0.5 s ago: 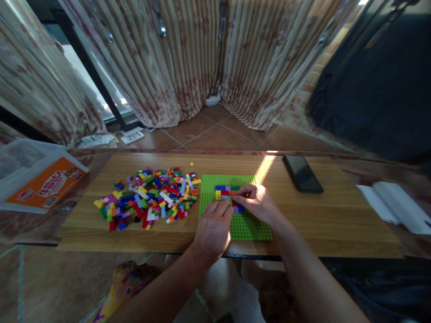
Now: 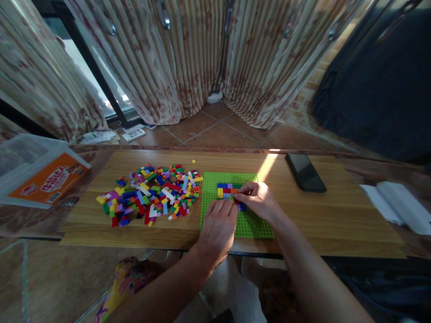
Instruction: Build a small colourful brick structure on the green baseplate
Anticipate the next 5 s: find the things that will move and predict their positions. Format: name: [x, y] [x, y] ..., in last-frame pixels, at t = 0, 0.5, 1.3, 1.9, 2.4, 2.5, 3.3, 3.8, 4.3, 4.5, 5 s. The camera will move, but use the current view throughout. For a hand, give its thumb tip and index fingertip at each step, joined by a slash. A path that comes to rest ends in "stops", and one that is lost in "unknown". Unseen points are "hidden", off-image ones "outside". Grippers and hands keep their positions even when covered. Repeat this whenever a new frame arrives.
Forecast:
left hand: [235, 214]/[236, 211] [235, 213]/[237, 208] [233, 218]/[238, 210] [228, 218]/[232, 213] [230, 217]/[232, 213] [230, 217]/[232, 214] [217, 203]/[225, 200] [222, 207]/[231, 204] [225, 210]/[232, 206] [226, 211]/[232, 208] [223, 207]/[230, 203]
right hand: [235, 194]/[239, 198] [235, 194]/[237, 198] [235, 197]/[237, 198] [231, 194]/[238, 196] [230, 194]/[237, 196] [230, 194]/[236, 196] [239, 189]/[240, 192] [236, 201]/[239, 198] [236, 201]/[239, 199] [236, 202]/[239, 198] [241, 201]/[242, 197]

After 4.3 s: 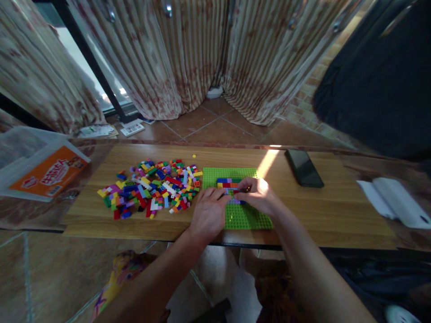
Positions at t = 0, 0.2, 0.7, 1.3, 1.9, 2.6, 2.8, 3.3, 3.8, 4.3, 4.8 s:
green baseplate with brick structure: [236, 197] [236, 197] [236, 197] [236, 197] [236, 197] [236, 197] [236, 197] [236, 197] [236, 197] [245, 194] [254, 192]
left hand: [224, 204]/[232, 200] [225, 204]/[232, 202] [223, 201]/[229, 197] [223, 202]/[227, 202] [221, 201]/[228, 201] [219, 197]/[226, 197] [220, 198]/[227, 196] [220, 198]/[227, 198] [222, 201]/[228, 189] [255, 220]/[261, 215] [234, 197]/[243, 195]
right hand: [235, 195]/[238, 193] [235, 196]/[238, 192] [241, 195]/[242, 192] [237, 195]/[239, 192] [237, 196]/[239, 192] [229, 194]/[237, 180] [228, 194]/[238, 179] [228, 193]/[237, 179] [238, 180]/[242, 177] [242, 182]/[250, 170] [241, 191]/[247, 172]

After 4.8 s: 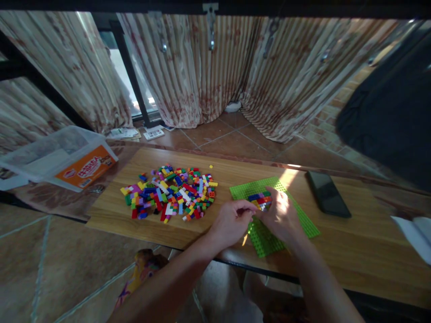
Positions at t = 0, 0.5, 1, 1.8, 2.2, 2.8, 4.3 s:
green baseplate with brick structure: [271, 211] [261, 215] [250, 213] stops
left hand: [250, 213]/[259, 213] [241, 204]/[250, 202] [244, 208]/[253, 207] [221, 173]/[219, 162] [215, 176]/[211, 178] [165, 176]/[166, 175] [152, 191]/[151, 181]
right hand: [256, 207]/[264, 188] [257, 221]/[245, 197] [250, 222]/[236, 203] [244, 206]/[241, 189] [243, 204]/[242, 189] [236, 199]/[234, 190] [219, 201]/[214, 198]

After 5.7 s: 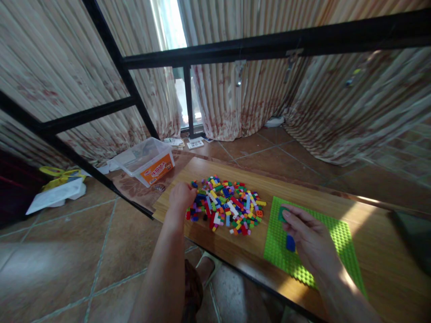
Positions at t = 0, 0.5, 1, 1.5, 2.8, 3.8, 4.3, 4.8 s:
dark green brick: [284, 214] [283, 215] [285, 215] [294, 210] hidden [292, 221] stops
yellow brick: hidden hidden hidden [226, 187] [285, 209] hidden hidden hidden
left hand: [194, 190]/[193, 192] [196, 192]/[196, 193] [192, 190]/[194, 191] [227, 184]/[227, 185] [289, 212]/[294, 214] [286, 211]/[288, 217] stops
right hand: [283, 212]/[283, 206] [286, 212]/[284, 207] [286, 214]/[285, 208] [300, 212]/[295, 205] unknown

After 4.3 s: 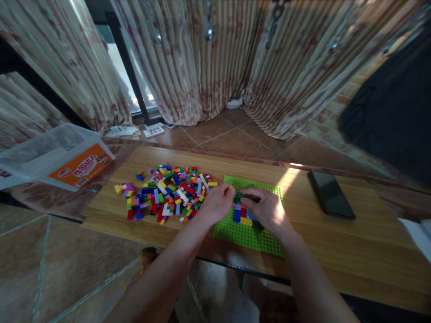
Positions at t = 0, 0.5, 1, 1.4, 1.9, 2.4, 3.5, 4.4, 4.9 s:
yellow brick: hidden hidden hidden hidden hidden hidden hidden [228, 184] [241, 191]
left hand: [233, 190]/[236, 195] [234, 190]/[236, 197] [234, 191]/[238, 198] [235, 192]/[239, 199] [235, 192]/[239, 199] [235, 192]/[238, 200] [226, 188]/[230, 195] [231, 185]/[235, 184] [239, 194]/[243, 184]
right hand: [243, 198]/[239, 193] [242, 197]/[238, 194] [241, 198]/[239, 194] [241, 198]/[240, 194] [241, 198]/[239, 195] [242, 198]/[240, 195] [244, 199]/[242, 195] [253, 193]/[253, 187] [246, 202]/[247, 186]

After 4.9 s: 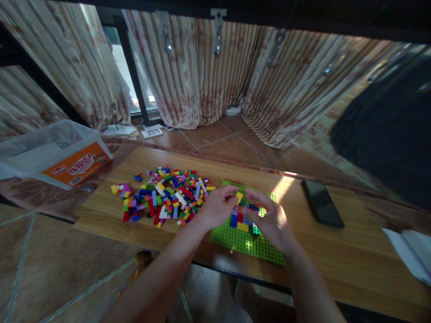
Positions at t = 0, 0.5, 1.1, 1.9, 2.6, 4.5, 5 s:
yellow brick: [239, 196] [248, 202] [250, 203] hidden hidden hidden hidden
left hand: [236, 199]/[241, 190] [237, 201]/[240, 192] [237, 204]/[243, 198] [238, 214]/[248, 204] [242, 214]/[247, 204] [257, 234]/[263, 215] unknown
right hand: [244, 207]/[245, 192] [252, 205]/[248, 200] [253, 206]/[251, 204] [252, 206]/[250, 204] [253, 204]/[249, 204] [213, 204]/[208, 199] [213, 206]/[210, 201]

